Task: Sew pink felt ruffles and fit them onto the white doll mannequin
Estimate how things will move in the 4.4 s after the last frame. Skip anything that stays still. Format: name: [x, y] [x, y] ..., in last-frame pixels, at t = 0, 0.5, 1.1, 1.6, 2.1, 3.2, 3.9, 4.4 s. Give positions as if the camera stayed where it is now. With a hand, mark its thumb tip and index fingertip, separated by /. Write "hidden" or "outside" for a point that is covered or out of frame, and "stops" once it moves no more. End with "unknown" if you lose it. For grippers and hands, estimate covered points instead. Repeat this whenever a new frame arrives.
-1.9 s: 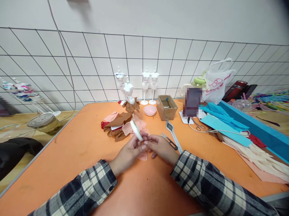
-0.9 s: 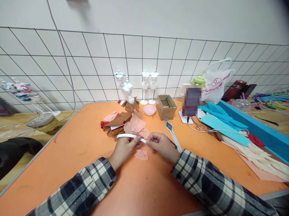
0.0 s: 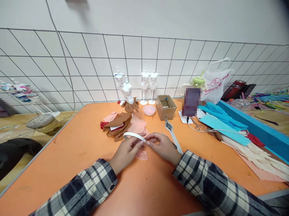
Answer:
white tape roll: [134, 136] [135, 138] [130, 133] [127, 132] [136, 131] [139, 135] stops
black thread snips: [173, 145] [173, 145] [172, 145] [161, 135] [144, 134] [150, 147] [152, 141] [152, 142]
left hand: [144, 142]/[147, 136] [146, 143]/[146, 140] [140, 137]/[138, 135] [132, 132]/[130, 130] [134, 136]/[135, 128] [142, 143]/[138, 145] [144, 142]/[146, 140] [143, 141]/[145, 143]
right hand: [146, 143]/[144, 140] [146, 144]/[148, 144] [161, 137]/[163, 136] [169, 143]/[164, 139] [144, 137]/[140, 129] [143, 143]/[141, 142] [145, 139]/[141, 137] [146, 140]/[141, 137]

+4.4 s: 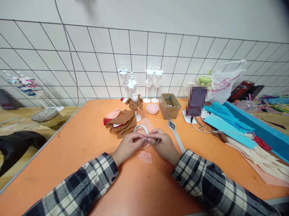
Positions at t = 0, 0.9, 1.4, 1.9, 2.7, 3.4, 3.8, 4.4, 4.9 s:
black thread snips: [156, 140] [149, 141] [155, 137] [153, 138] [152, 139] [156, 136] [159, 133] [164, 127] [157, 136]
left hand: [147, 139]/[148, 141] [146, 145]/[150, 146] [149, 143]/[151, 144] [149, 142]/[153, 144] [148, 142]/[151, 145] [149, 142]/[149, 142] [144, 139]/[145, 141] [143, 135]/[145, 135] [146, 139]/[148, 136]
right hand: [149, 138]/[145, 135] [150, 143]/[151, 146] [149, 140]/[155, 144] [149, 142]/[152, 144] [149, 142]/[152, 144] [149, 140]/[151, 141] [153, 137]/[154, 138] [157, 133]/[156, 135] [148, 138]/[149, 139]

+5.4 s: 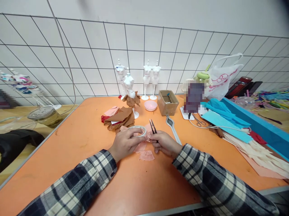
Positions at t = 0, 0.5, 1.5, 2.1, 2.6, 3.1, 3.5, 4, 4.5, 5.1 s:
white tape roll: [137, 131] [135, 135] [133, 123] [133, 118] [131, 120] [133, 121] [133, 122] [136, 124] [137, 124] [139, 126]
black thread snips: [153, 128] [151, 129] [157, 111] [154, 119] [137, 152] [137, 139] [148, 138] [150, 123] [147, 125] [147, 125]
pink felt scrap: [148, 131] [147, 145] [149, 135] [145, 152] [135, 150] [134, 133] [137, 135] stops
pink felt scrap: [140, 147] [138, 152] [133, 146] [133, 146] [127, 145] [130, 134] [131, 134] hidden hidden hidden
left hand: [139, 138]/[146, 138] [143, 139]/[145, 138] [133, 122]/[136, 120] [128, 114]/[130, 113] [125, 114]/[126, 113] [127, 112]/[128, 113] [129, 116]/[131, 114] [140, 125]/[142, 122] [141, 123]/[142, 122] [143, 125]/[145, 125]
right hand: [147, 137]/[150, 138] [145, 136]/[149, 140] [151, 112]/[146, 117] [149, 117]/[144, 124] [140, 150]/[131, 150] [142, 134]/[138, 135] [152, 136]/[140, 133] [152, 126]/[150, 129] [147, 129]/[147, 131] [147, 128]/[146, 131]

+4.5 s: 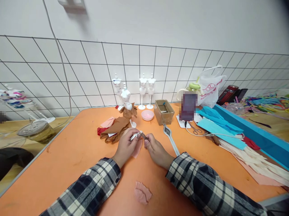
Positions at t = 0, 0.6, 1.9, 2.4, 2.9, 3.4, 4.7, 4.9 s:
black thread snips: [145, 137] [146, 137] [153, 140] [154, 137] stops
small pink felt ruffle: [143, 193] [143, 193] [144, 191] [147, 173] [139, 152] [141, 155] stops
left hand: [139, 135]/[140, 134] [141, 137]/[144, 137] [146, 201]/[147, 183] [147, 169]/[144, 170] [139, 150]/[136, 144] [145, 156]/[142, 150] [141, 151]/[140, 154] [141, 150]/[141, 152]
right hand: [146, 140]/[146, 143] [146, 140]/[145, 143] [153, 138]/[151, 140] [155, 135]/[157, 119] [142, 153]/[152, 130] [145, 152]/[151, 129] [144, 152]/[145, 153] [145, 149]/[142, 150]

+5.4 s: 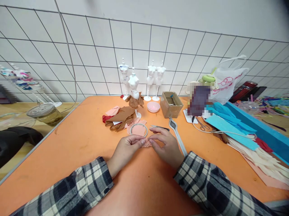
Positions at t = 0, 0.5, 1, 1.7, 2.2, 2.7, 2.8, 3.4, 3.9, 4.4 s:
left hand: [147, 140]/[147, 140] [147, 142]/[148, 140] [145, 140]/[143, 137] [146, 145]/[143, 141] [146, 144]/[141, 138] [147, 144]/[143, 139] [148, 146]/[143, 140] [147, 144]/[142, 138] [146, 141]/[143, 137] [150, 144]/[144, 134]
right hand: [152, 140]/[148, 140] [151, 141]/[148, 140] [150, 144]/[144, 141] [151, 147]/[144, 145] [150, 142]/[148, 142] [148, 145]/[149, 145] [148, 145]/[149, 146] [148, 143]/[149, 145] [149, 141]/[148, 143] [147, 141]/[147, 141]

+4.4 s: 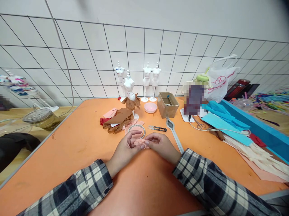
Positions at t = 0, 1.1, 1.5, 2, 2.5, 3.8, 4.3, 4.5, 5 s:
small pink felt ruffle: [141, 143] [132, 101] [132, 103] [131, 105] [130, 105] [146, 142] [145, 147] [146, 146] [144, 142]
left hand: [147, 145]/[142, 135] [133, 115]/[132, 117] [133, 115]/[133, 117] [132, 116]/[132, 119] [132, 116]/[132, 118] [145, 139]/[146, 146] [146, 139]/[144, 148] [145, 139]/[143, 148] [149, 142]/[148, 146]
right hand: [144, 142]/[144, 142] [134, 99]/[134, 99] [135, 100]/[135, 100] [135, 101]/[136, 101] [135, 101]/[135, 102] [148, 138]/[147, 137] [148, 142]/[149, 143] [149, 142]/[149, 143] [149, 139]/[151, 143]

